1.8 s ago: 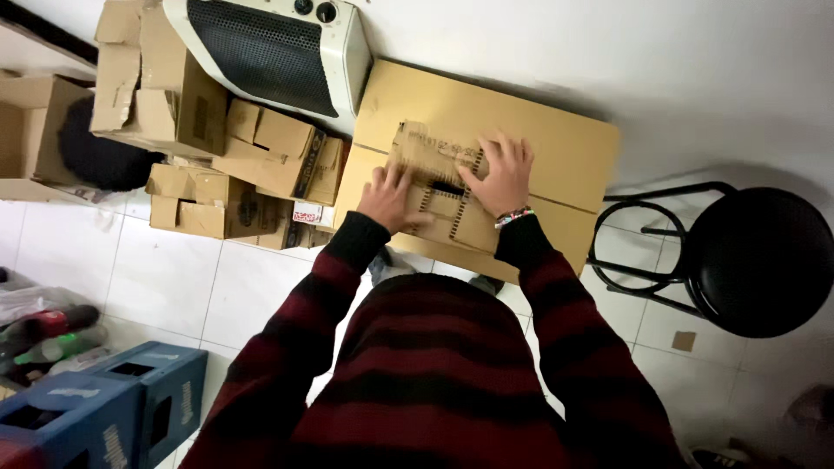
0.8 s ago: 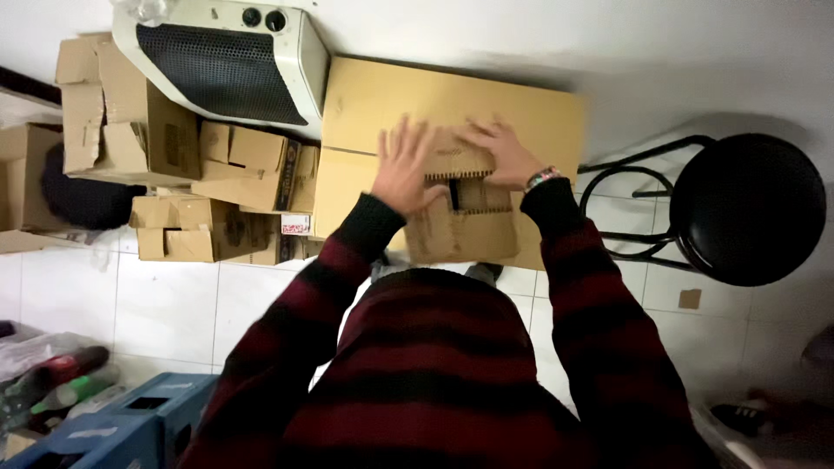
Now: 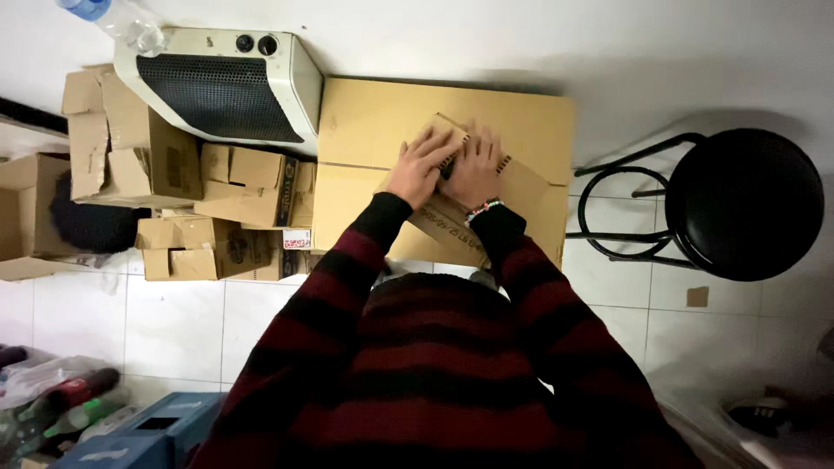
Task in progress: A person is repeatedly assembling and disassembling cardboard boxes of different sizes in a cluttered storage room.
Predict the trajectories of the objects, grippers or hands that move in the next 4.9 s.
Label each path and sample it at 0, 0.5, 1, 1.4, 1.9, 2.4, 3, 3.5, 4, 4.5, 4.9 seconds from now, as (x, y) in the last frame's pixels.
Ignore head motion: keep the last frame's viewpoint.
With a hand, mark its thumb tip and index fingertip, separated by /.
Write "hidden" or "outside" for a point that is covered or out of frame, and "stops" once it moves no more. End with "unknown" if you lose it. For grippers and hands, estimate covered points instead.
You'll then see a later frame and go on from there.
small Triple cardboard box with date stamp and scribble: (472, 185) (474, 187) (474, 192) (470, 193) (472, 192) (463, 184) (459, 177) (428, 183) (282, 185) (221, 170) (223, 172)
left hand: (432, 169)/(461, 140) (423, 162)/(450, 135) (441, 202)/(442, 183) (423, 186)/(385, 165) (422, 206)/(399, 184) (393, 197)/(383, 191) (387, 186)/(386, 190) (366, 214)/(359, 187) (214, 219)/(215, 207) (243, 199)/(226, 185) (311, 182)/(308, 179)
right hand: (436, 165)/(462, 125) (452, 139)/(469, 124) (450, 157)/(463, 133) (530, 158)/(559, 139) (520, 200)/(512, 192) (532, 188)/(511, 184) (522, 181)/(502, 178) (498, 184)/(478, 183) (343, 198)/(344, 191) (286, 223)/(288, 195) (453, 239)/(460, 225)

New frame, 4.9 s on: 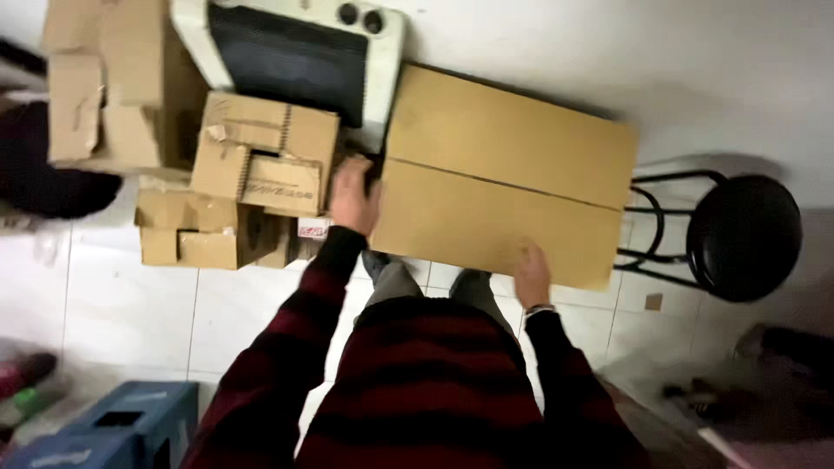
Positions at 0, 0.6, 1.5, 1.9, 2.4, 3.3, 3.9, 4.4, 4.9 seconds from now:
small Triple cardboard box with date stamp and scribble: (266, 154) (266, 154) (266, 154) (266, 154) (266, 154) (265, 151) (265, 151) (263, 148) (417, 170)
left hand: (372, 175)/(369, 172) (407, 218)/(379, 189) (431, 224)/(407, 180) (432, 229)/(408, 181) (426, 230)/(409, 182) (249, 180)/(270, 168) (277, 179)/(283, 202) (277, 189)/(281, 205) (409, 237)/(374, 222)
right hand: (513, 250)/(517, 235) (577, 264)/(610, 245) (579, 251)/(612, 233) (573, 250)/(607, 231) (572, 245)/(589, 223) (567, 250)/(587, 228) (568, 254)/(586, 237) (565, 254)/(586, 238) (563, 230)/(573, 215)

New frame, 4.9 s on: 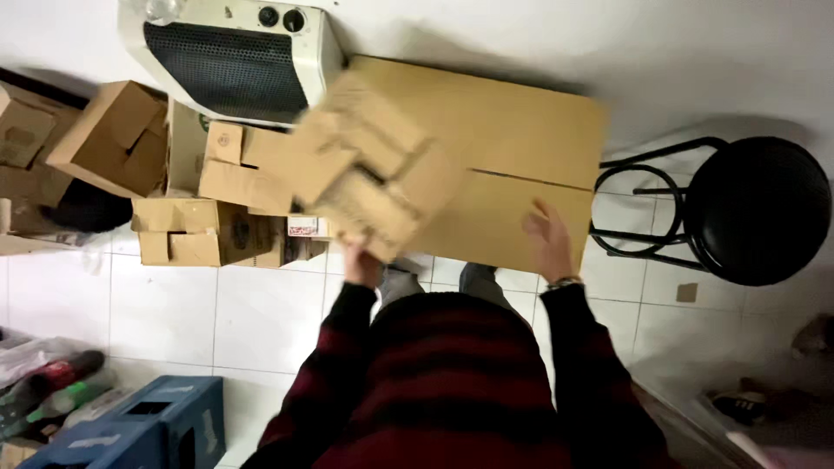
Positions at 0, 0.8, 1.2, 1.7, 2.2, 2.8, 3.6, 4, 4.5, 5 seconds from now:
small Triple cardboard box with date stamp and scribble: (371, 167) (466, 184) (465, 191) (465, 186) (475, 187) (466, 165) (502, 126) (477, 189) (478, 188) (482, 185)
left hand: (364, 233)/(331, 220) (453, 204)/(409, 148) (436, 194)/(401, 152) (446, 196)/(402, 150) (401, 177)/(387, 133) (382, 177)/(368, 147) (373, 200)/(364, 208) (359, 193)/(377, 193) (456, 205)/(411, 155) (479, 182)/(395, 141)
right hand: (525, 217)/(538, 200) (472, 234)/(480, 179) (468, 241)/(480, 182) (469, 223)/(466, 188) (471, 248)/(488, 223) (545, 175)/(580, 133) (589, 184)/(597, 173) (565, 211)/(559, 197) (530, 196)/(550, 175) (505, 213)/(572, 163)

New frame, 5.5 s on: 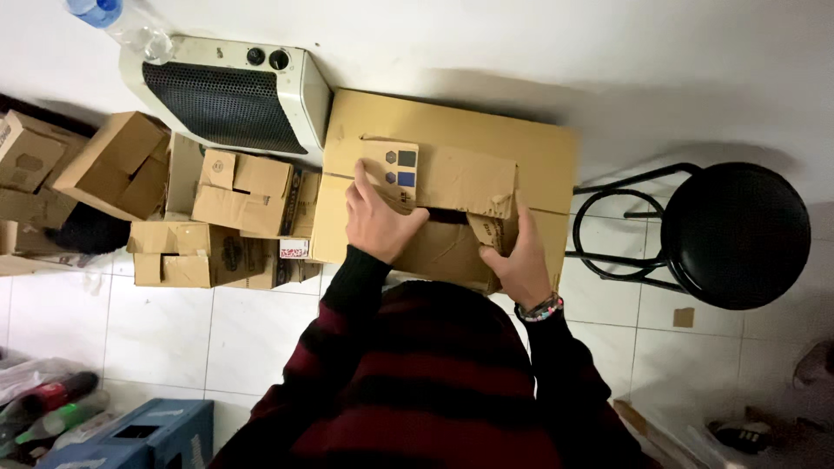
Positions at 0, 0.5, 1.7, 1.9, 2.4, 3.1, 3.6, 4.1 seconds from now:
small Triple cardboard box with date stamp and scribble: (440, 211) (450, 220) (444, 129) (456, 132) (537, 197) (768, 277) (740, 245) (740, 235)
left hand: (414, 216)/(351, 163) (379, 216)/(368, 180) (400, 240)/(395, 218) (411, 247)/(407, 218) (409, 224)/(408, 208) (651, 235)/(640, 229) (572, 235)/(560, 235) (483, 240)/(471, 242)
right hand: (480, 244)/(521, 191) (512, 254)/(526, 199) (542, 238)/(595, 229) (534, 248)/(527, 226) (618, 268)/(643, 249) (730, 330)/(734, 328) (689, 303)/(682, 304) (670, 321)/(682, 320)

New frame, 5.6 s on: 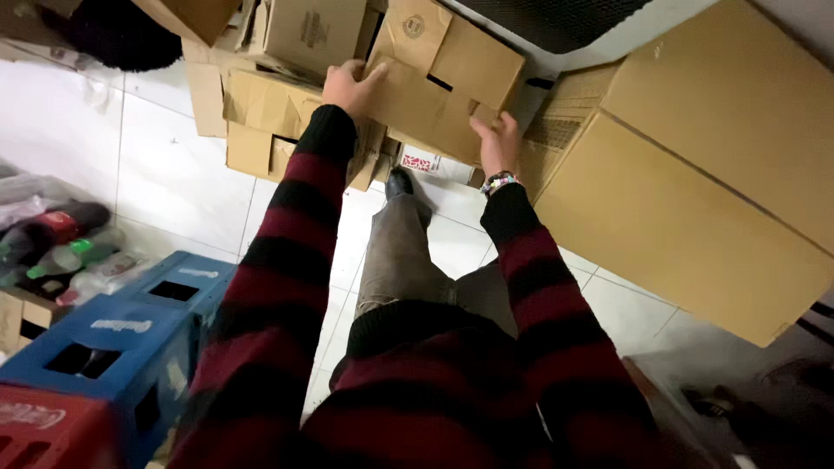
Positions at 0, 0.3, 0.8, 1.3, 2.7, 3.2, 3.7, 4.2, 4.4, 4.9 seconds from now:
small Triple cardboard box with round logo on flap: (440, 81) (439, 87) (633, 199) (712, 237) (690, 222) (711, 243) outside (689, 224) (746, 267) (722, 262)
left hand: (386, 72)/(359, 62) (382, 80)/(348, 88) (527, 178)/(506, 146) (684, 217)/(636, 170) (605, 163)/(582, 153) (619, 186)/(612, 163) (609, 142)/(613, 164) (593, 145)/(564, 131) (700, 211)/(629, 168) (679, 238)/(667, 163)
right hand: (473, 120)/(479, 124) (475, 132)/(508, 111) (679, 245)/(735, 225) (707, 250)/(784, 183) (785, 195)/(804, 190) (810, 244)/(828, 231) outside (759, 291)/(771, 266) (766, 295)/(807, 279) (716, 262)/(805, 205)

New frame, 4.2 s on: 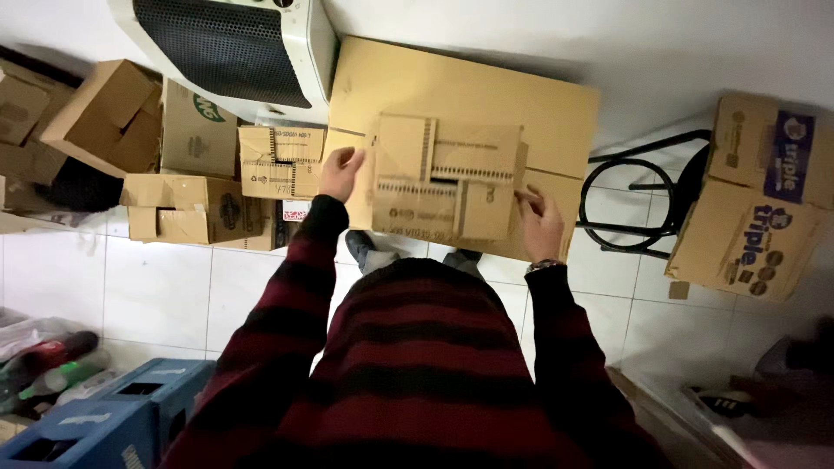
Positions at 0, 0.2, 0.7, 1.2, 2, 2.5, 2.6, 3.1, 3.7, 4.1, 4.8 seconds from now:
small Triple cardboard box with round logo on flap: (447, 179) (458, 185) (447, 188) (446, 187) (467, 176) (457, 170) (457, 155) (431, 142) (478, 136) (651, 201) (730, 232)
left hand: (366, 148)/(356, 149) (408, 157)/(375, 151) (433, 187)/(374, 135) (405, 172)/(375, 139) (425, 212)/(400, 231) (449, 190)/(371, 138) (441, 180)/(366, 128) (439, 190)/(436, 143) (395, 172)/(392, 151) (540, 184)/(540, 171) (571, 211)/(568, 211)
right hand: (524, 212)/(520, 190) (469, 196)/(526, 184) (449, 191)/(475, 132) (466, 149)/(495, 160) (490, 115)/(523, 106) (512, 110)/(535, 107) (510, 109)/(536, 110) (437, 181)/(439, 184) (560, 222)/(567, 203) (655, 293)/(657, 288) (731, 268)/(733, 274)

